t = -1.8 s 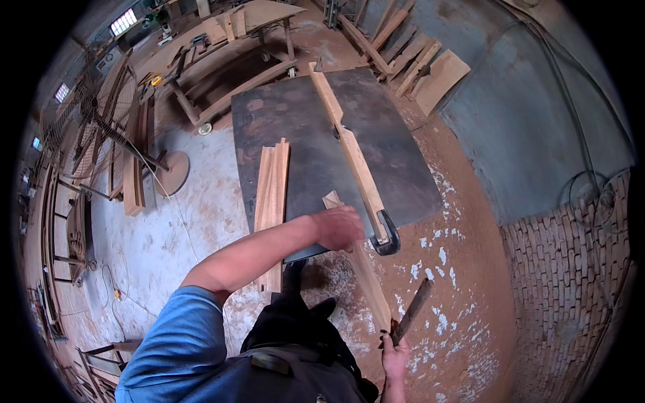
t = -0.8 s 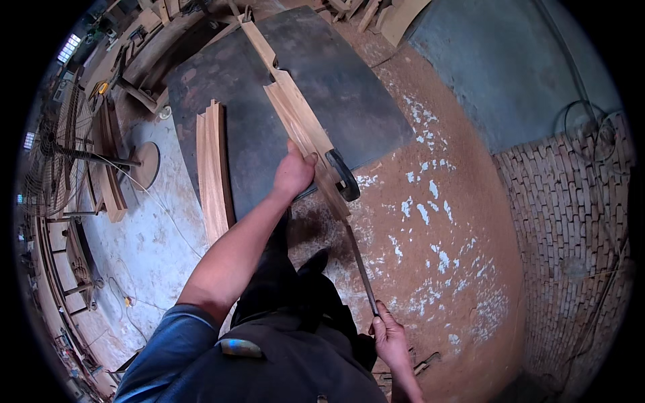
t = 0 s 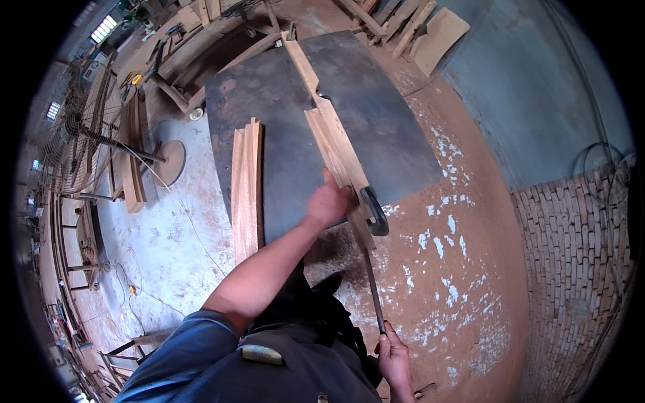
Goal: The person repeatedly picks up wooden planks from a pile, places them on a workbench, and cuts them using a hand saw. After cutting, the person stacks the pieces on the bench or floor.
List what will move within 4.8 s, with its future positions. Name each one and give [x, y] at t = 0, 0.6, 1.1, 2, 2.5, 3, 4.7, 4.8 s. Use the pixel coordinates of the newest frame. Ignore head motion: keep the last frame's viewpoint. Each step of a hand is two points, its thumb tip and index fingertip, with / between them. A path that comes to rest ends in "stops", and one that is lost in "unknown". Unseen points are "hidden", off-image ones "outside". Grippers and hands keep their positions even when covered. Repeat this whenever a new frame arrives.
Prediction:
grooved wooden strip: [340, 178] [327, 152] [315, 121] [296, 80] [280, 56] [240, 74] hidden hidden
long flat dark push stick: [374, 292] [361, 261] [348, 222] [322, 159] [296, 115] [313, 77] [233, 186] [232, 183]
left hand: [344, 188]/[323, 169] [332, 154]/[314, 145] [321, 125]/[307, 122] [302, 83]/[294, 86] [295, 71]/[286, 69] [252, 124]/[263, 94] [236, 230]/[239, 214] [238, 234]/[239, 218]
right hand: [381, 337]/[385, 322] [367, 301]/[372, 289] [354, 263]/[360, 252] [325, 189]/[333, 183] [304, 137]/[312, 135] [286, 146]/[301, 142] [249, 228]/[259, 207] [251, 231]/[260, 209]

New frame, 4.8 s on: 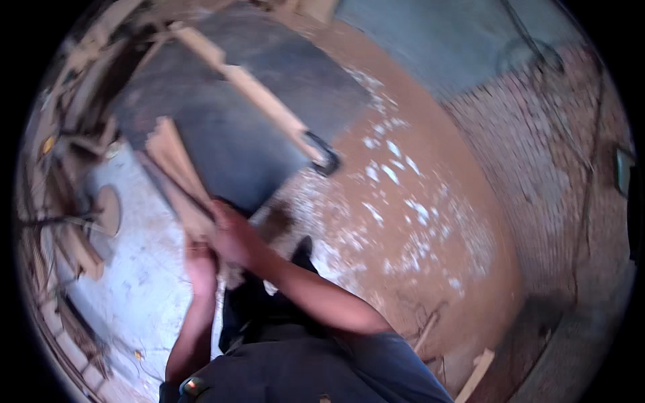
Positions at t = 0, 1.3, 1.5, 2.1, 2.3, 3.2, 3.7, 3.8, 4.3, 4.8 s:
long flat dark push stick: [179, 189] [263, 171] [242, 150] [248, 173] [227, 178] [250, 175] [201, 206] [177, 223] [119, 327] [115, 373]
bundle of wooden strips: [187, 196] [235, 196] [229, 192] [207, 189] [202, 195] [196, 189] [181, 258] [175, 280] [148, 355] [136, 393]
left hand: [205, 240]/[200, 223] [185, 211]/[177, 197] [230, 239]/[200, 220] [227, 211]/[177, 192] [223, 212]/[177, 193] [217, 211]/[173, 193] [184, 296]/[162, 258] [180, 317]/[155, 283] [156, 375]/[141, 364] [138, 402]/[136, 400]
right hand: [218, 229]/[217, 204] [258, 216]/[262, 209] [244, 199]/[248, 195] [239, 216]/[234, 212] [227, 216]/[224, 210] [241, 208]/[238, 203] [201, 250]/[201, 248] [185, 266]/[189, 263] [139, 354]/[142, 339] [134, 389]/[135, 386]

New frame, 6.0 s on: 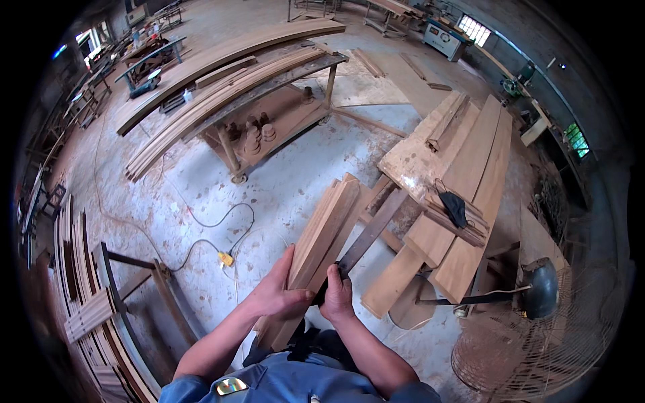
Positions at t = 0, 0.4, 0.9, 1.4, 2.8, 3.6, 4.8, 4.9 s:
long flat dark push stick: [367, 237] [389, 191] [427, 171] [443, 194] [407, 177] [417, 182] stops
bundle of wooden strips: [310, 260] [348, 192] [389, 152] [404, 151] [398, 154] stops
left hand: [309, 295]/[293, 245] [339, 221]/[331, 184] [385, 167]/[372, 144] [396, 173]/[389, 149] [372, 178]/[367, 183] [259, 236]/[259, 242] [220, 284]/[223, 292] [221, 278]/[224, 285]
right hand: [332, 263]/[322, 255] [359, 208]/[347, 205] [407, 176]/[395, 179] [421, 206]/[413, 207] [394, 186]/[388, 193] [406, 194]/[398, 200] [316, 259]/[313, 262] [315, 256]/[313, 260]

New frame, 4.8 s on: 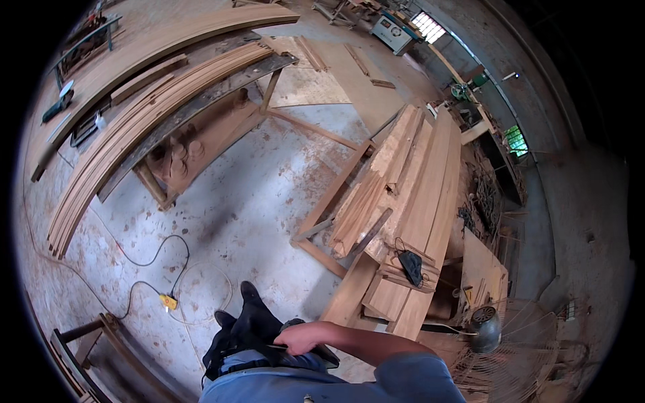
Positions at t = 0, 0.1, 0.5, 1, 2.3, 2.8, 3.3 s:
left hand: [203, 390]/[205, 389] [202, 384]/[203, 384] [205, 371]/[203, 368] [206, 374]/[202, 368] [225, 396]/[213, 375] [56, 335]/[64, 348] unknown
right hand: [289, 353]/[284, 351] [287, 350]/[284, 349] [291, 334]/[287, 334] [295, 328]/[287, 329] [229, 278]/[230, 277] [108, 299]/[112, 296] [43, 287]/[47, 287]

